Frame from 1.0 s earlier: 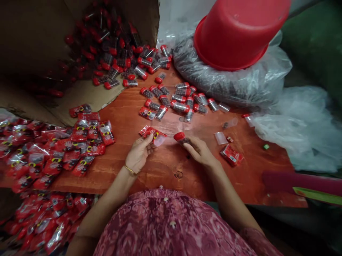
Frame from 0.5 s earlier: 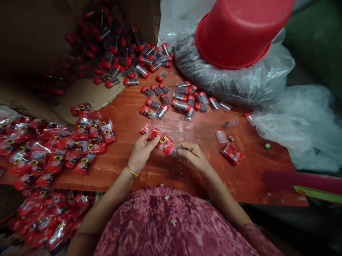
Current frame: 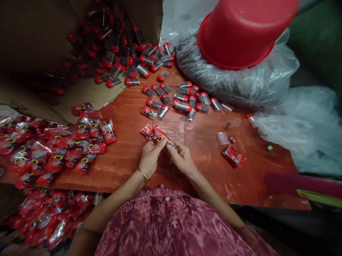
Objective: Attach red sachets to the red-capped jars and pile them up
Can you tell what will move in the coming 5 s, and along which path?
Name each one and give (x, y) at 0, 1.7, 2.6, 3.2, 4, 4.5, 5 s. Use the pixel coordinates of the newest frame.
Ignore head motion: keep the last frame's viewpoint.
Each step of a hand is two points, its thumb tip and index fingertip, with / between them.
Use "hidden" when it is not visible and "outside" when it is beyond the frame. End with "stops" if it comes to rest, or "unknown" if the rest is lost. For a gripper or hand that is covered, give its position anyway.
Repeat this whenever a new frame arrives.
red-capped jar: (167, 143) (123, 140) stops
red printed sachet: (160, 136) (123, 139) stops
red-capped jar: hidden (185, 128) (185, 128) (186, 128) (174, 149) (166, 143) (159, 138)
red printed sachet: hidden hidden (166, 139) (157, 136) (163, 143) (158, 136) (156, 133)
left hand: (168, 139)/(165, 141) (152, 135)/(154, 128) (160, 136)/(166, 143) (160, 133)/(158, 138) (163, 138)/(162, 140) (166, 139)/(165, 139) (167, 136)/(169, 138)
right hand: (168, 145)/(167, 149) (126, 133)/(128, 123) (174, 135)/(171, 143) (177, 130)/(186, 124) (180, 151)/(174, 151) (174, 146)/(170, 146) (165, 143)/(167, 145)

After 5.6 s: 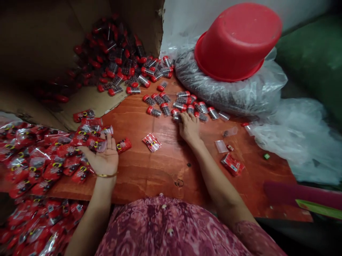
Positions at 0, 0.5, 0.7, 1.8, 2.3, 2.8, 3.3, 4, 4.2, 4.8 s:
red-capped jar: (177, 115) (178, 133) stops
heap of jars in red sachets: (75, 155) (75, 155) (75, 155) (52, 163) (32, 204) (44, 234) stops
left hand: (82, 146)/(103, 135) (142, 147)/(136, 133) (153, 154)/(150, 138) (103, 174)/(89, 152) (48, 215)/(48, 201) (34, 205)/(38, 198) (159, 147)/(154, 143) (154, 141)/(152, 142) (154, 142)/(151, 139) (150, 137)/(149, 140)
right hand: (180, 122)/(178, 114) (190, 138)/(182, 134) (188, 138)/(182, 134) (107, 161)/(90, 128) (62, 210)/(48, 171) (83, 186)/(85, 177) (172, 160)/(169, 161) (167, 159)/(164, 161) (167, 159)/(165, 160) (161, 147)/(160, 142)

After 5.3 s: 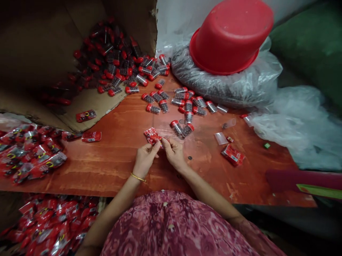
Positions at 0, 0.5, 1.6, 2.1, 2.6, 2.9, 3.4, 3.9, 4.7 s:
red-capped jar: (188, 129) (186, 130) (176, 149) (168, 143) (161, 145) (158, 141) (159, 141) (163, 141) (168, 142)
red printed sachet: (155, 138) (159, 137) (166, 143) (158, 134) (150, 136) (152, 136) (153, 135) (154, 131) (168, 142)
left hand: (160, 143)/(160, 151) (161, 135)/(158, 140) (162, 138)/(162, 141) (164, 138)/(163, 138) (160, 134)/(161, 136) (165, 140)/(169, 139) (162, 141)/(168, 138) (158, 141)/(160, 153) (162, 144)/(163, 136)
right hand: (163, 139)/(165, 149) (176, 133)/(185, 124) (184, 147)/(183, 146) (172, 149)/(172, 147) (164, 149)/(162, 149) (163, 147)/(161, 154) (162, 148)/(160, 152) (164, 146)/(163, 149) (167, 143)/(162, 140)

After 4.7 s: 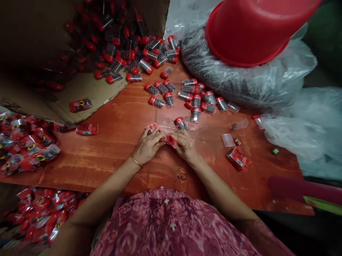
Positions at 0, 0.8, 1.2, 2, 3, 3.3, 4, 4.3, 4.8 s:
red-capped jar: (170, 140) (169, 137) (169, 139) (168, 137) (169, 137) (168, 135) (164, 144) (168, 145) (167, 146)
red printed sachet: (171, 141) (172, 135) (172, 138) (170, 137) (169, 136) (168, 135) (160, 134) (148, 124) (151, 126)
left hand: (164, 143)/(166, 134) (167, 143)/(169, 132) (165, 143)/(167, 135) (165, 143)/(166, 136) (169, 142)/(169, 139) (169, 140)/(168, 140) (154, 126)/(155, 136) (145, 116)/(148, 126) (151, 120)/(153, 124)
right hand: (170, 142)/(165, 138) (168, 143)/(168, 142) (167, 144)/(166, 144) (167, 144)/(164, 138) (171, 141)/(166, 136) (170, 140)/(166, 138) (167, 151)/(167, 152) (171, 151)/(169, 150) (172, 153)/(170, 151)

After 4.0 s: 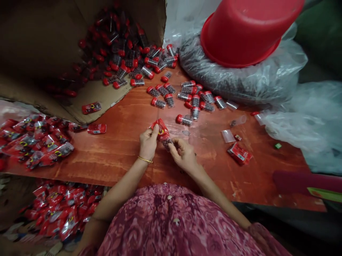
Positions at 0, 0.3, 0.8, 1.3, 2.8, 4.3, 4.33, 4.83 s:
red-capped jar: (165, 139) (169, 140) (169, 141) (168, 148) (180, 139) (175, 147) (175, 147) (168, 143)
red printed sachet: (161, 130) (150, 121) (153, 123) (169, 133) (162, 143) (163, 141) (163, 141) (159, 141)
left hand: (156, 122)/(157, 132) (147, 113)/(150, 123) (153, 116)/(155, 121) (170, 125)/(171, 131) (160, 140)/(157, 144) (158, 138)/(158, 142) (159, 138)/(158, 142) (167, 142)/(167, 142)
right hand: (169, 145)/(169, 147) (172, 146)/(171, 145) (173, 148)/(172, 146) (170, 152)/(166, 151) (185, 140)/(171, 134) (176, 152)/(180, 146) (176, 152)/(180, 145) (167, 150)/(168, 141)

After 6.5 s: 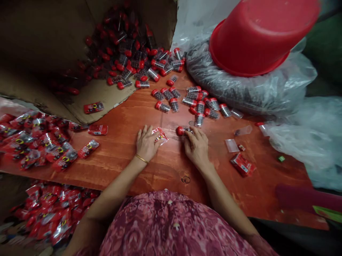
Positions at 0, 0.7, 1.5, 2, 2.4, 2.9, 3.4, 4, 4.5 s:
red-capped jar: (184, 132) (187, 131) (185, 134) (182, 150) (177, 149) (172, 145) (165, 145) (119, 138) (104, 140)
red printed sachet: (159, 136) (162, 132) (158, 136) (167, 142) (165, 140) (157, 139) (152, 139) (116, 138) (102, 140)
left hand: (163, 140)/(161, 133) (162, 138)/(158, 128) (160, 134)/(159, 138) (166, 139)/(165, 142) (171, 142)/(168, 139) (169, 138)/(166, 133) (168, 140)/(164, 135) (119, 131)/(123, 132) (167, 141)/(166, 134)
right hand: (186, 138)/(183, 131) (168, 135)/(164, 142) (183, 137)/(186, 130) (178, 156)/(180, 143) (172, 155)/(175, 142) (165, 150)/(168, 141) (168, 153)/(167, 142) (179, 122)/(184, 118) (186, 141)/(188, 129)

